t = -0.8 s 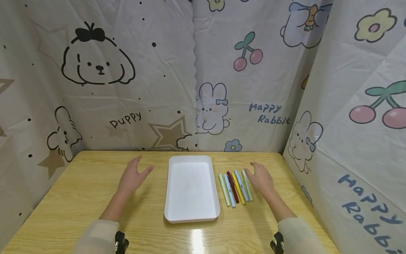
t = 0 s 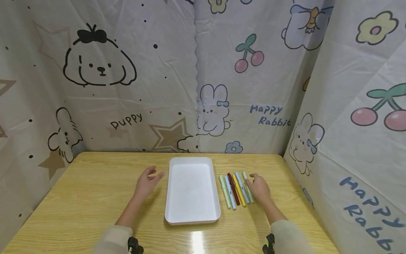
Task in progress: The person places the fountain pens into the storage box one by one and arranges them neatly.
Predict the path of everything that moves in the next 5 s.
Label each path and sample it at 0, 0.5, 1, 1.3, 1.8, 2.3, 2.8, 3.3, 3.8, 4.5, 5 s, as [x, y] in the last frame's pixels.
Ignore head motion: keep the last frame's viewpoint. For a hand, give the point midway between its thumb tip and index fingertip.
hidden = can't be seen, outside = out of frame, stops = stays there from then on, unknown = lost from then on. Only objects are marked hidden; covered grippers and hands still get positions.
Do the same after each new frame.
pale green fountain pen: [248, 187] [248, 187] [248, 186] [248, 186] [248, 185] [249, 183] [249, 181] [247, 181] [244, 181] [238, 182] [233, 183]
left hand: [160, 168] [167, 172] [171, 176] stops
right hand: [247, 176] [246, 179] [245, 180] [245, 180] [246, 180] [246, 179] [245, 178] [241, 177] [239, 178] [232, 180] [228, 181]

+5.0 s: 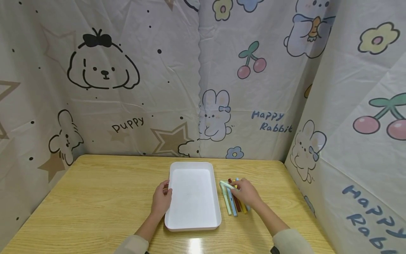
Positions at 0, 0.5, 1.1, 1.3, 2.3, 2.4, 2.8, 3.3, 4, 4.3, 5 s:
pale green fountain pen: [234, 188] [230, 191] [226, 192] [225, 192] [217, 195] [217, 195] [213, 197] [210, 200] [204, 202] [201, 204] [196, 208]
right hand: [229, 187] [224, 188] [222, 190] [221, 190] [213, 193] [212, 193] [208, 196] [205, 199] [199, 201] [196, 203] [192, 206]

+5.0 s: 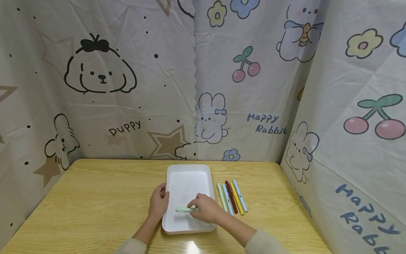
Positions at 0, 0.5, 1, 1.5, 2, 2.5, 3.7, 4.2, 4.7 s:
pale green fountain pen: [193, 210] [192, 213] [191, 216] [191, 219] [191, 222] stops
right hand: [189, 208] [187, 212] [186, 215] [185, 218] [185, 222] [185, 222] [185, 221] [187, 215] [191, 207]

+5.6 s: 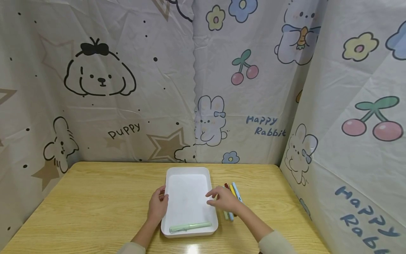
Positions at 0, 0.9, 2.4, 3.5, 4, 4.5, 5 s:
right hand: [206, 198] [223, 191] [238, 191] [238, 193] [238, 194] [239, 195] [242, 195]

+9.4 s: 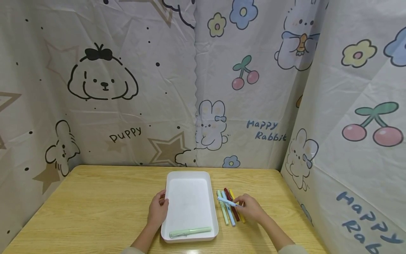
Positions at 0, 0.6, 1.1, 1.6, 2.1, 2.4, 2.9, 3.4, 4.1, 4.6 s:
light blue fountain pen: [235, 205] [233, 204] [229, 205] [225, 206] [219, 208] [216, 208] [212, 209] [208, 210] [203, 211] [199, 212]
right hand: [233, 203] [230, 203] [227, 204] [223, 205] [218, 207] [215, 206] [211, 207] [208, 208] [203, 209] [199, 210]

